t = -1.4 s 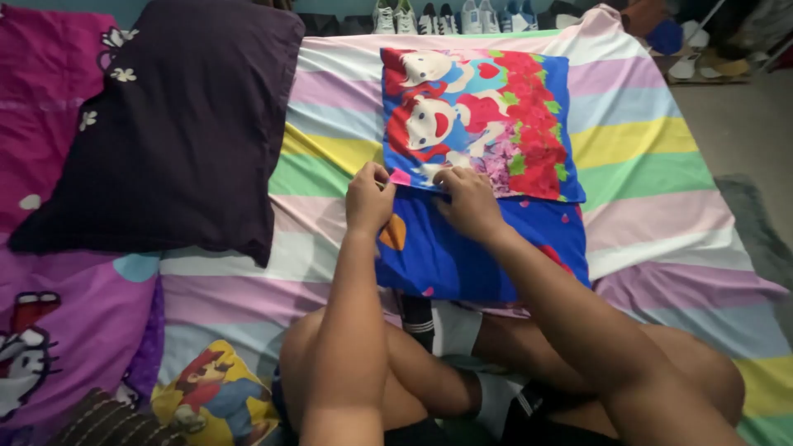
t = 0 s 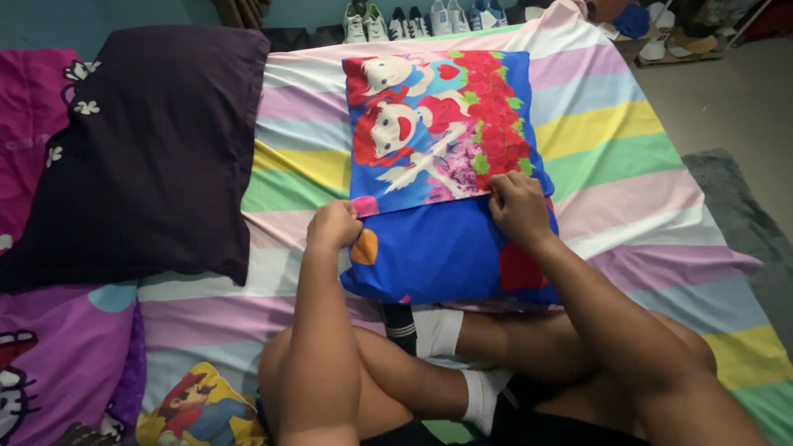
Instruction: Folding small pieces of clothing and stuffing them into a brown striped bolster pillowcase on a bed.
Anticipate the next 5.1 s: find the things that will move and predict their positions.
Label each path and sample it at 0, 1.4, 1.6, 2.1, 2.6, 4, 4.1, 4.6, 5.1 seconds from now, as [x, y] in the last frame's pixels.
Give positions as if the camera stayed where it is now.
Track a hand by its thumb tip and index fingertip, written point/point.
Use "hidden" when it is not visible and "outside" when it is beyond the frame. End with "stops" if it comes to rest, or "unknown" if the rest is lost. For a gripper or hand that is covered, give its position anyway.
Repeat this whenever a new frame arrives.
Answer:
blue cartoon-print pillow: [444, 177] [454, 175] [452, 175] [445, 175] [476, 177] [453, 230] [455, 231] [453, 225] [461, 223]
left hand: [349, 222]/[356, 224] [374, 200]/[352, 190] [448, 157]/[433, 129] [441, 206]/[415, 178] [400, 165]/[382, 167] [413, 170]/[392, 146] [450, 160]/[436, 137] [406, 179]/[385, 159] [449, 224]/[440, 188]
right hand: [494, 196]/[490, 185] [545, 195]/[566, 183] [484, 154]/[506, 126] [486, 191]/[515, 168] [555, 173]/[572, 171] [517, 172]/[530, 156] [468, 167]/[487, 146] [492, 173]/[509, 147] [443, 229]/[455, 193]

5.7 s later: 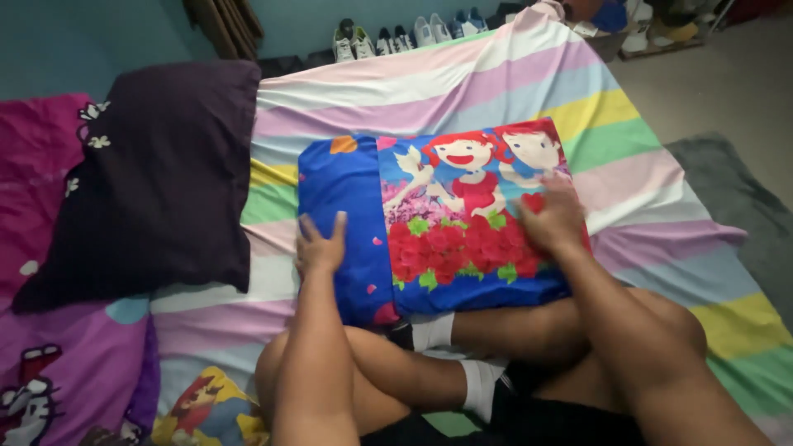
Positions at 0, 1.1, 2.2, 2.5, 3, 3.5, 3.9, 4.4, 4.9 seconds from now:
blue cartoon-print pillow: [437, 221] [437, 186] [456, 74] [463, 202] [456, 190] stops
left hand: [341, 214]/[302, 215] [406, 193]/[386, 165] [327, 164]/[312, 147] [319, 208]/[319, 196] [437, 193]/[414, 162] [361, 197]/[325, 187] [443, 225]/[420, 186] [389, 203]/[347, 189] [435, 154]/[425, 129]
right hand: [518, 199]/[541, 177] [447, 198]/[465, 162] [607, 132]/[621, 115] [602, 162]/[616, 153] [438, 194]/[448, 160] [565, 171]/[584, 168] [455, 217]/[469, 178] [535, 185]/[564, 164] [440, 163]/[444, 134]

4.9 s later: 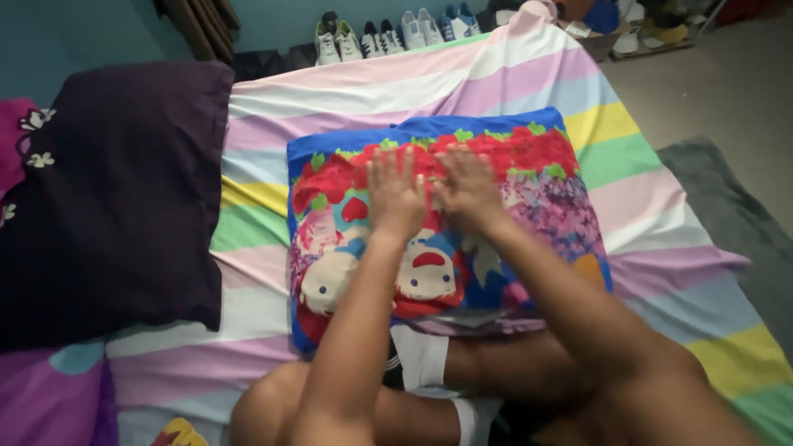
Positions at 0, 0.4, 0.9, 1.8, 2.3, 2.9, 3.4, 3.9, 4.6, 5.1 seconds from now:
blue cartoon-print pillow: [442, 221] [440, 207] [444, 207] [439, 208] [447, 223] [421, 202] [94, 189] outside outside outside
left hand: [423, 178]/[413, 150] [368, 186]/[337, 168] [409, 148]/[398, 129] [314, 148]/[317, 146] [302, 139]/[292, 150] [282, 194]/[266, 203] [84, 305]/[88, 312] [127, 301]/[60, 322] outside outside
right hand: [430, 186]/[434, 155] [467, 169]/[490, 147] [411, 147]/[421, 130] [566, 93]/[572, 120] [572, 122]/[582, 141] [546, 156]/[551, 143] [233, 44]/[220, 21] [176, 219]/[188, 182] outside/[130, 427] outside

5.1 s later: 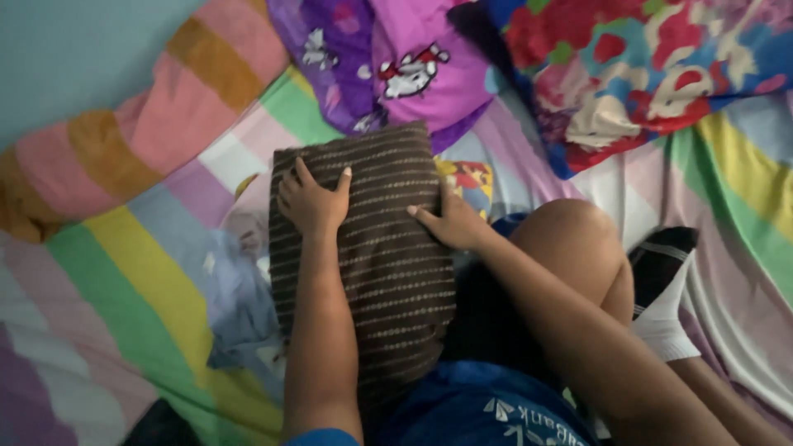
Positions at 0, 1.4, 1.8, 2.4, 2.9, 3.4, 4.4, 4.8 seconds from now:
brown striped pillow: [369, 266] [400, 253] [445, 214] [748, 223] outside [775, 296] stops
light blue and pink cloth: [242, 285] [242, 285] [242, 285] [242, 285] [242, 285] [242, 285] [297, 278] outside
left hand: [347, 170]/[298, 163] [402, 195]/[388, 174] [451, 116]/[443, 80] outside outside [617, 178]/[627, 139] [380, 193]/[378, 181] outside
right hand: [406, 206]/[436, 180] [442, 263]/[499, 205] [497, 221]/[546, 177] outside outside [632, 189]/[657, 162] [373, 257]/[369, 181] [786, 92]/outside

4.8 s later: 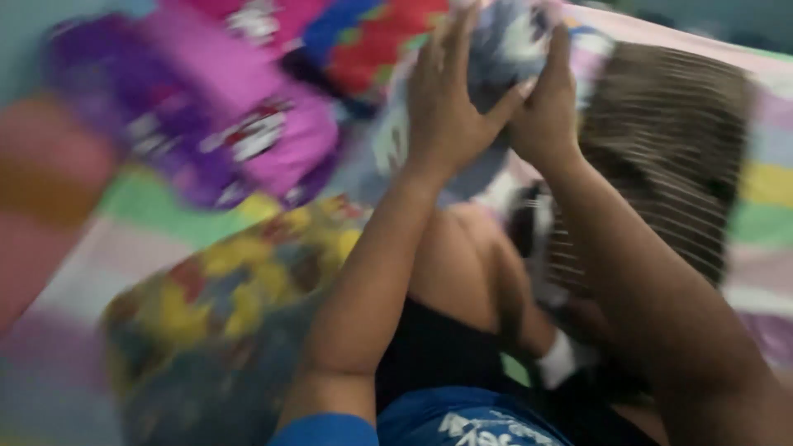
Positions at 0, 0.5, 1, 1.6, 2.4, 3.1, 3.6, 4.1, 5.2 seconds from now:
brown striped pillow: [657, 173] [642, 164] [627, 220] [634, 245] [615, 248] [600, 251] [608, 260] [588, 262] [603, 262]
light blue and pink cloth: [483, 93] [507, 122] [516, 156] [580, 207] [696, 205] [614, 193] [670, 193] [604, 184] [659, 167]
left hand: [525, 84]/[474, 5] [581, 144]/[551, 113] [568, 155]/[554, 135] [601, 190]/[599, 172] [585, 218]/[583, 176] [598, 193]/[594, 181] [627, 220]/[629, 187] [605, 204]/[595, 168] [612, 196]/[605, 161]
right hand: [517, 83]/[561, 25] [674, 170]/[711, 186] [681, 196]/[670, 203] [586, 221]/[589, 188] [693, 224]/[716, 208] [587, 223]/[621, 180] [661, 219]/[690, 191] [607, 216]/[634, 183] [667, 201]/[707, 174]

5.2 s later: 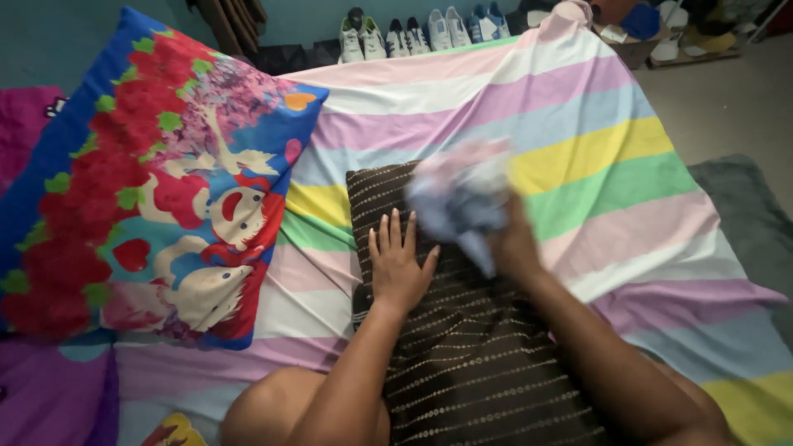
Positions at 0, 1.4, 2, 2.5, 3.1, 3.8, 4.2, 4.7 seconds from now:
light blue and pink cloth: [461, 198] [430, 215] [483, 189] [420, 208] [460, 185] [414, 190] [474, 167] [433, 200]
left hand: [437, 249]/[413, 214] [435, 259]/[417, 225] [439, 248]/[415, 216] [431, 249]/[415, 231] [438, 241]/[414, 211] [432, 251]/[411, 225] [433, 244]/[410, 214] [435, 248]/[413, 223]
right hand: [486, 226]/[503, 186] [454, 247]/[440, 209] [499, 219]/[505, 180] [446, 238]/[438, 198] [482, 214]/[482, 173] [440, 215]/[429, 173] [497, 182]/[495, 155] [453, 230]/[447, 191]

